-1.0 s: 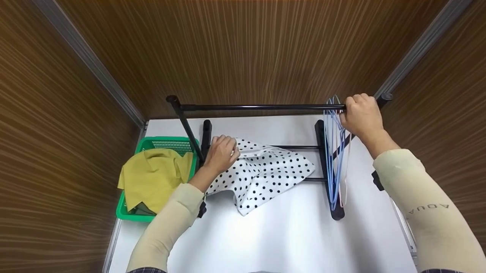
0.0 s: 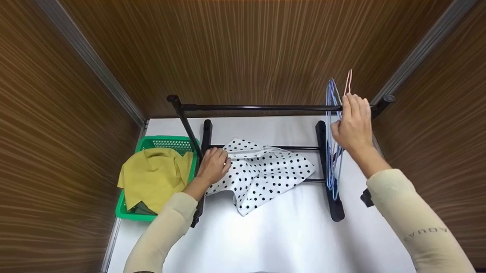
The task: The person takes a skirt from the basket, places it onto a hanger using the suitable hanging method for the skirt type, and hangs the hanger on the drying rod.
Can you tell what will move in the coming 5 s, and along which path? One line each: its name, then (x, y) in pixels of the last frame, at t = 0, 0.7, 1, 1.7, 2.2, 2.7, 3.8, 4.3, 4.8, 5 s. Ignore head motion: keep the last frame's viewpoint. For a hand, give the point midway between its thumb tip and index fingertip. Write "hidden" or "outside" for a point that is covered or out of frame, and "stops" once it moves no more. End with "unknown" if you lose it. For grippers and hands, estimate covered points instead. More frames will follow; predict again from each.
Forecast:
left hand: (231, 157) (231, 160) (231, 164) (245, 180) (240, 184) (242, 181) (244, 183) (261, 184) (262, 174) (263, 174)
right hand: (346, 106) (309, 139) (294, 152) (268, 175) (262, 188) (247, 192) (278, 180) (270, 178) (270, 170) (271, 170)

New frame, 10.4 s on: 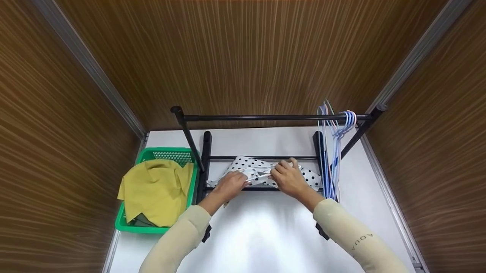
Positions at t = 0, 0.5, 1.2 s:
left hand: (252, 180) (248, 184) (229, 179)

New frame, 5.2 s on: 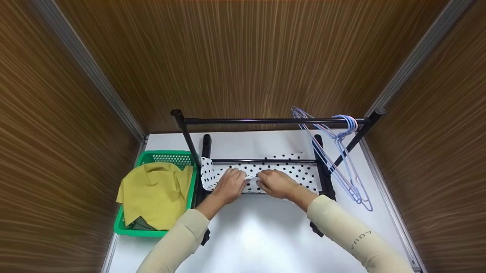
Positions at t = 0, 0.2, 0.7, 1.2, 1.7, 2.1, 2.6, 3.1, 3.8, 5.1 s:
white skirt with black polka dots: (258, 171) (258, 171) (255, 170) (255, 170) (255, 170) (254, 171) (253, 174) (255, 181) stops
right hand: (263, 180) (261, 179) (258, 174) (263, 176) (262, 177) (261, 178) (262, 172) (262, 171) (265, 172) (272, 171)

